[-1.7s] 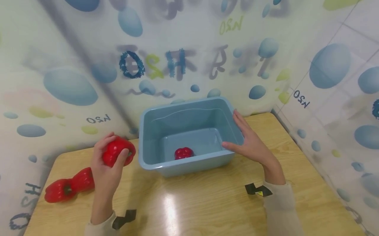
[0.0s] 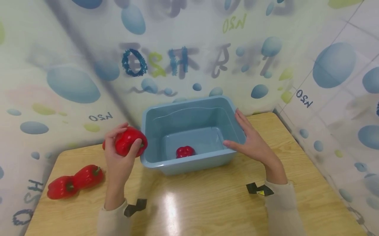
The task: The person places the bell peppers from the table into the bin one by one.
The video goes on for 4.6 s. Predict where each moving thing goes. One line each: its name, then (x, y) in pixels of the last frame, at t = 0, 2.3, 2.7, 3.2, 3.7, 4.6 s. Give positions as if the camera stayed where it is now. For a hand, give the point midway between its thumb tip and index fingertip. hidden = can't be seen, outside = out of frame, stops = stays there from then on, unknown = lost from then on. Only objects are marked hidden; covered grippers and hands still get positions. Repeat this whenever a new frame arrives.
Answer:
red bell pepper: (131, 142) (141, 139) (142, 139) (144, 139) (150, 139) (185, 136)
left hand: (130, 134) (141, 133) (142, 133) (144, 134) (145, 134) (141, 135)

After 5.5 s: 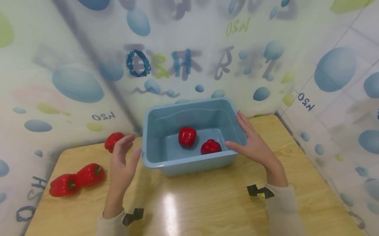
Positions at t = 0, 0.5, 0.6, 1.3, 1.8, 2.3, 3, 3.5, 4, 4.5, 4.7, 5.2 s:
left hand: (133, 143) (128, 152) (125, 155) (104, 177) (91, 185) (84, 191) (84, 186) (83, 184) (85, 182) (88, 177) (89, 174) (90, 170)

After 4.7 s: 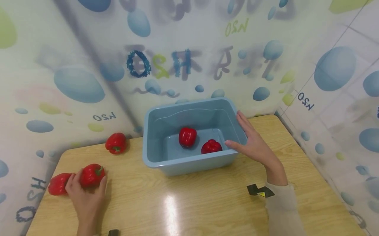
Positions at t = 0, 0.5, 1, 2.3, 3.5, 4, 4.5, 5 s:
red bell pepper: (92, 176) (92, 175) (93, 175) (93, 175) (95, 172) (102, 169) (108, 165) (112, 157)
left hand: (90, 175) (90, 170) (92, 167) (92, 167) (90, 164) (98, 160) (105, 156) (110, 149)

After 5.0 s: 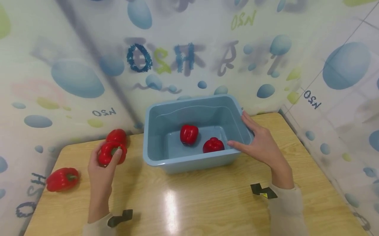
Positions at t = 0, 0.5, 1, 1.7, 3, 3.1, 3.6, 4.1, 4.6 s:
red bell pepper: (112, 154) (114, 152) (115, 151) (122, 148) (128, 144) (128, 144) (131, 143) stops
left hand: (109, 146) (110, 145) (112, 145) (119, 141) (125, 137) (126, 136) (128, 136) (130, 136) (132, 136)

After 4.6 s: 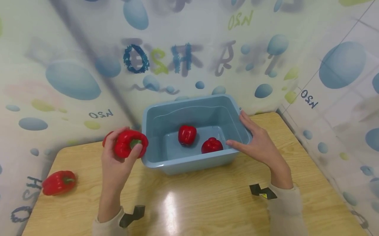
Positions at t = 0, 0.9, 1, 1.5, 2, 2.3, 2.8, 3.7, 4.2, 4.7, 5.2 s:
red bell pepper: (131, 144) (135, 144) (134, 144) (135, 144) (137, 144) (139, 144) (141, 145) (143, 147) (149, 148) (153, 149) (171, 143)
left hand: (130, 137) (133, 136) (134, 136) (134, 137) (136, 138) (138, 138) (141, 139) (143, 142) (146, 144) (148, 145) (139, 142)

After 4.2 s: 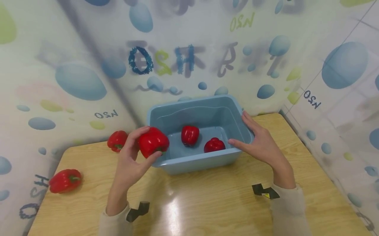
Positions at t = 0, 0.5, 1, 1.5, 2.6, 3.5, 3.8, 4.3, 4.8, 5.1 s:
red bell pepper: (153, 143) (157, 144) (174, 138) stops
left hand: (150, 143) (152, 144) (143, 141) (142, 140) (135, 140) (126, 143) (121, 147) (119, 151) (109, 152) (110, 150)

